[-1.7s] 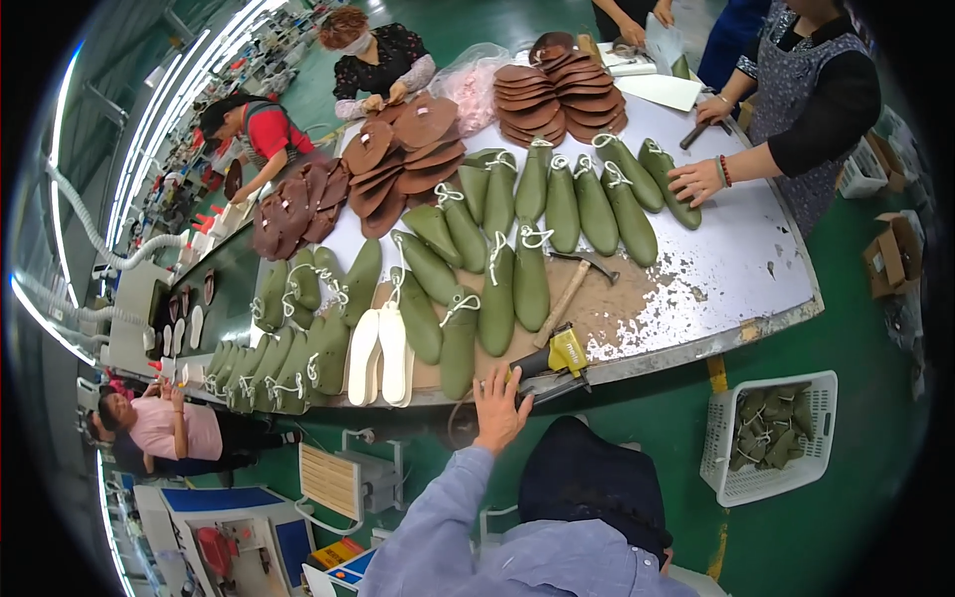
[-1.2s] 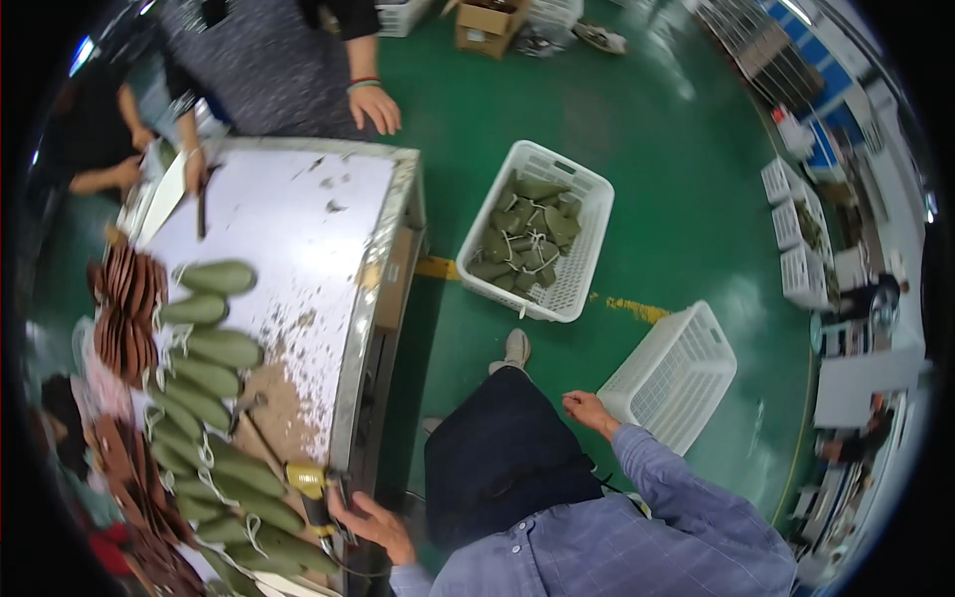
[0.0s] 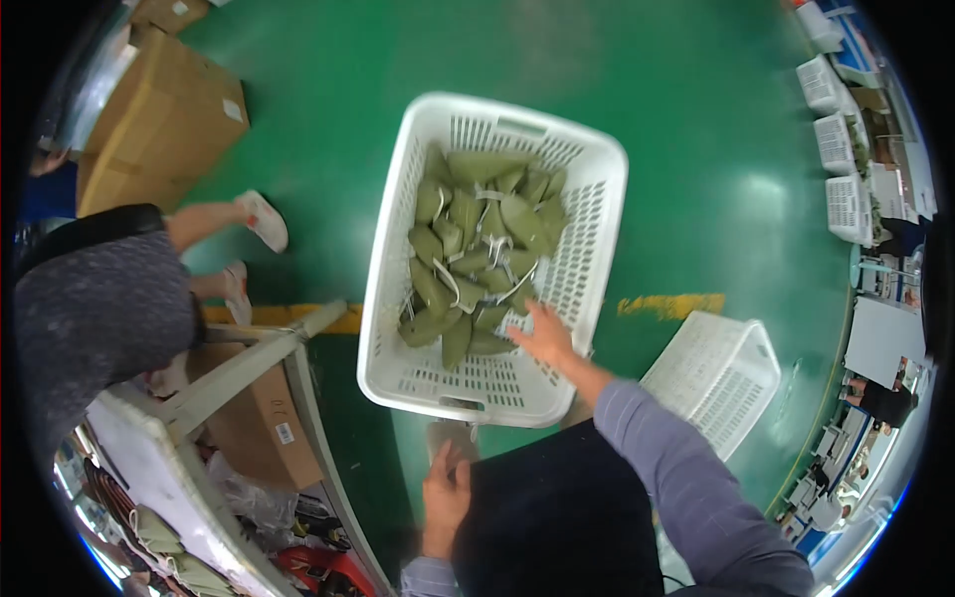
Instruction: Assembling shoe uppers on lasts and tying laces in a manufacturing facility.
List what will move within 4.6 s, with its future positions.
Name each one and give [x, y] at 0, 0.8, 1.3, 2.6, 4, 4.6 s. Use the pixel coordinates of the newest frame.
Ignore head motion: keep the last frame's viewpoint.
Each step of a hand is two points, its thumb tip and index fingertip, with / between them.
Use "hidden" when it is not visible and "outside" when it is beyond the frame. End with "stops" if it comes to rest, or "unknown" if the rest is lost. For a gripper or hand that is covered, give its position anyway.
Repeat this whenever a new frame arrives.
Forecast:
bunch of green shoe lasts with white cords: [436, 284] [422, 280] [460, 332] outside [221, 568] [221, 568]
bunch of green shoe lasts with white cords: [510, 246] [499, 224] [510, 289] [175, 590] [170, 524] [170, 524]
left hand: [468, 464]/[449, 444] [436, 290]/[440, 302] [492, 376]/[500, 376] outside [269, 570]/[242, 574] [486, 284]/[466, 250]
right hand: [510, 330]/[529, 300] [486, 258]/[492, 252] [514, 344]/[519, 343] outside [686, 391]/[681, 392] [615, 461]/[618, 445]

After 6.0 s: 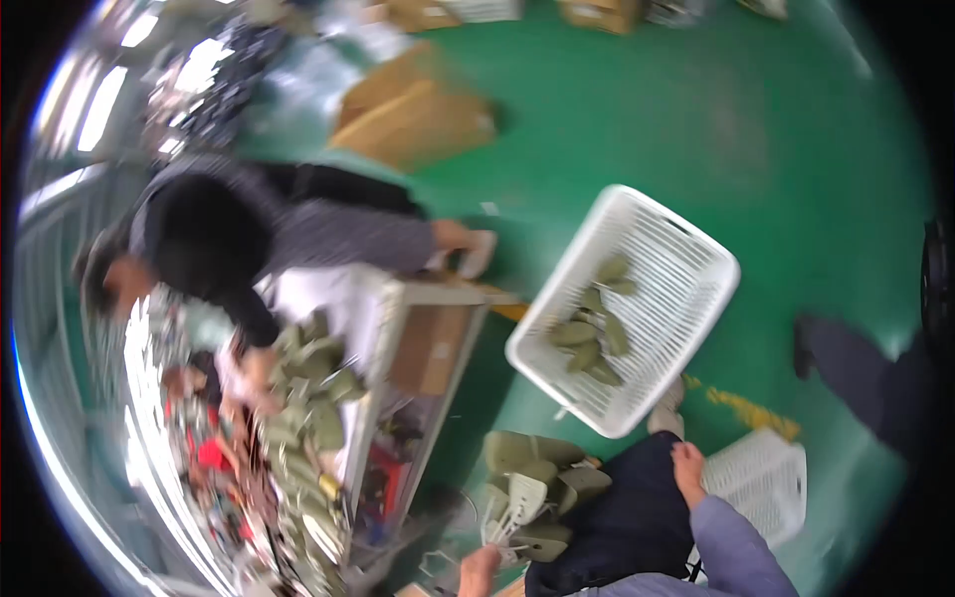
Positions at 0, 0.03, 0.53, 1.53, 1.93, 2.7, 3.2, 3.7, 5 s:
large bunch of green shoe lasts with white cords: [537, 493] [526, 502] [429, 591] [239, 534] [224, 486] [266, 467] [264, 495] stops
green shoe last: hidden hidden hidden hidden hidden hidden [296, 416] [257, 481] hidden
left hand: [485, 550]/[493, 566] [482, 555]/[494, 572] [467, 591]/[485, 589] [276, 564]/[283, 566] [245, 460]/[261, 464] [295, 447]/[301, 444] [314, 487]/[317, 483] [324, 496]/[323, 491] [273, 453]/[258, 461]
right hand: [671, 446]/[670, 450] [681, 445]/[679, 449] [654, 446]/[665, 440] [363, 421]/[349, 412] [359, 402]/[355, 395] [311, 416]/[306, 404] [309, 439]/[302, 423] [245, 469]/[262, 476] [178, 461]/[179, 472]

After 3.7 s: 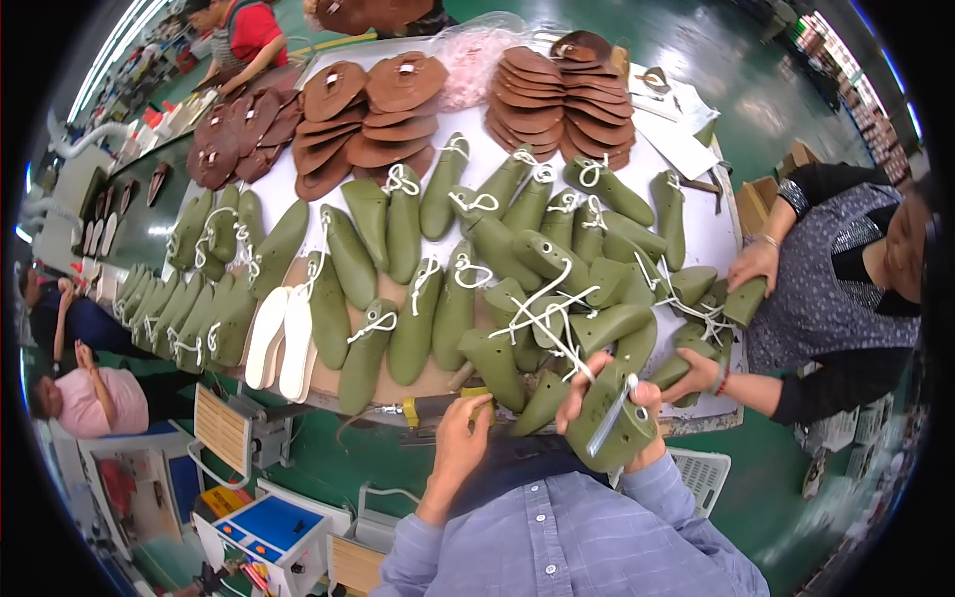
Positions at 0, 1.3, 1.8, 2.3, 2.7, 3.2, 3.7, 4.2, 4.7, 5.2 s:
green shoe last: [612, 415] hidden hidden hidden hidden hidden hidden [805, 415] [738, 263] [681, 186]
green shoe last: hidden [591, 303] [593, 301] [588, 305] [592, 303] [614, 306] [619, 323] [633, 384] [543, 421] [543, 421]
left hand: [489, 412]/[487, 398] [609, 367]/[537, 299] [612, 364]/[544, 293] [601, 350]/[539, 293] [589, 341]/[550, 317] [611, 367]/[575, 310] [616, 372]/[580, 322] [631, 429]/[623, 373] [293, 479]/[299, 473] [444, 500]/[443, 500]
right hand: [639, 389]/[581, 382] [756, 267]/[776, 343] [745, 270]/[788, 362] [750, 295]/[776, 376] [737, 262]/[775, 350] [752, 278]/[777, 364] [784, 304]/[787, 369] [815, 310]/[808, 386] unknown

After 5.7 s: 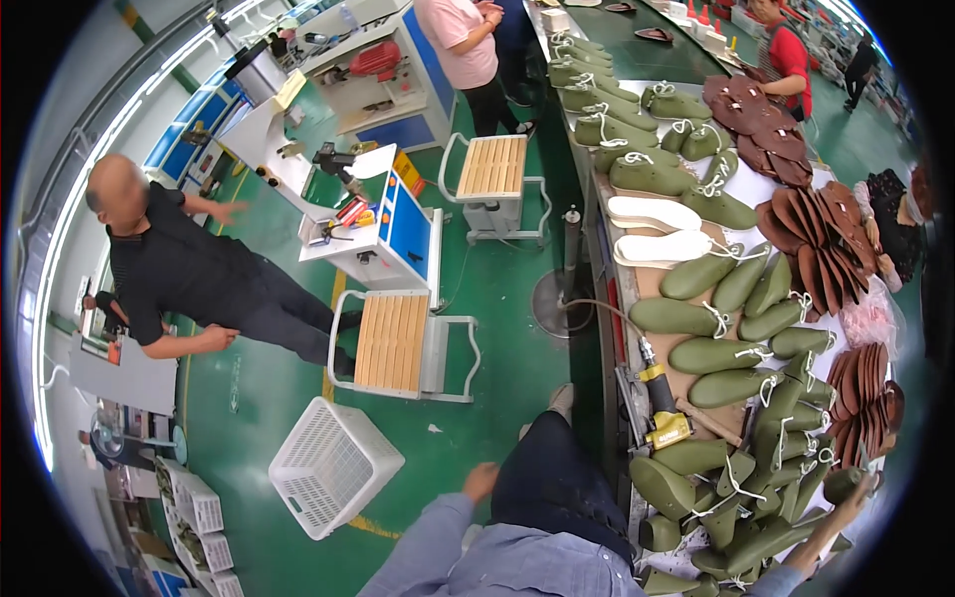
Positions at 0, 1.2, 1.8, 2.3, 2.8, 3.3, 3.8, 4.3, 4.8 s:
metal chair with wooden slatted seat: [392, 342] [402, 356] [422, 380] [435, 380] [434, 376] [446, 373] stops
left hand: [501, 470]/[495, 465] [347, 416]/[333, 412] [386, 464]/[376, 463] [434, 471]/[425, 474] [469, 453]/[463, 449] [464, 430]/[462, 427] [527, 425]/[525, 419] [616, 420]/[617, 409] [652, 481]/[673, 463]
right hand: [860, 482]/[857, 480] [633, 504]/[636, 507] [639, 496]/[643, 498] [626, 492]/[627, 495] [600, 472]/[601, 472] [637, 512]/[641, 509] [694, 534]/[695, 532] [697, 562]/[698, 559] [683, 560]/[688, 559]

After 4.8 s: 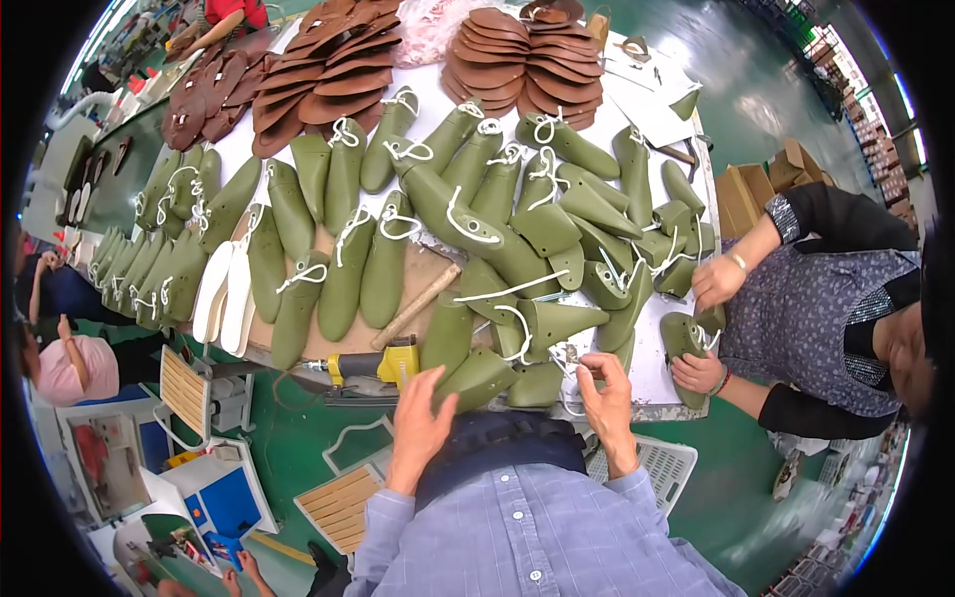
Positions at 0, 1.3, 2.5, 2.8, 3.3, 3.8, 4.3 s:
green shoe last: [537, 385] [576, 383] [603, 317] [614, 333] [589, 339] [601, 375] [601, 375]
green shoe last with white cord: hidden hidden hidden hidden hidden [457, 357] [384, 439]
left hand: [455, 399]/[443, 370] [548, 389]/[533, 365] [530, 344]/[534, 339] [537, 352]/[541, 344] [545, 353]/[549, 342] [420, 311]/[453, 306] [335, 399]/[368, 395]
right hand: [579, 370]/[582, 361] [591, 373]/[583, 355] [617, 329]/[592, 316] [641, 353]/[615, 334] [607, 361]/[590, 351] [557, 375]/[554, 366] [517, 379]/[529, 342]

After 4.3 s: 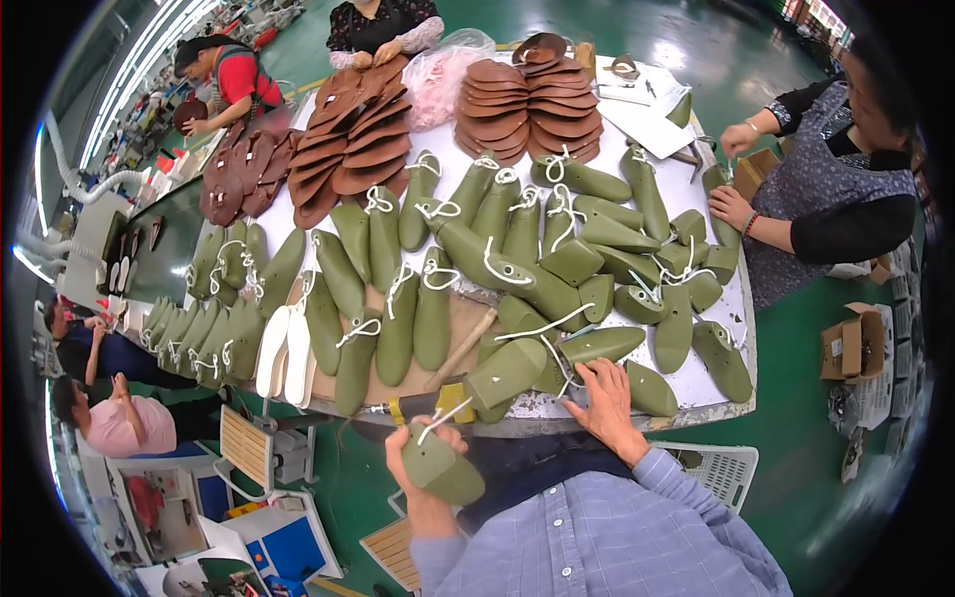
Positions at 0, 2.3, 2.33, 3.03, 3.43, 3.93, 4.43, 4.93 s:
green shoe last with white cord: [443, 466] [526, 459] [538, 457] [524, 402] [521, 407] hidden hidden hidden
left hand: [396, 431]/[426, 426] [505, 414]/[517, 406] [518, 410]/[529, 403] [600, 385]/[599, 355] [595, 414]/[592, 373] [572, 393]/[561, 357] [567, 408]/[567, 383] [554, 408]/[546, 379]
right hand: [570, 406]/[577, 368] [571, 366]/[568, 357] [574, 361]/[572, 355] [581, 412]/[578, 381] [595, 382]/[569, 382] [532, 383]/[529, 408] [624, 363]/[610, 397] [603, 401]/[600, 421]

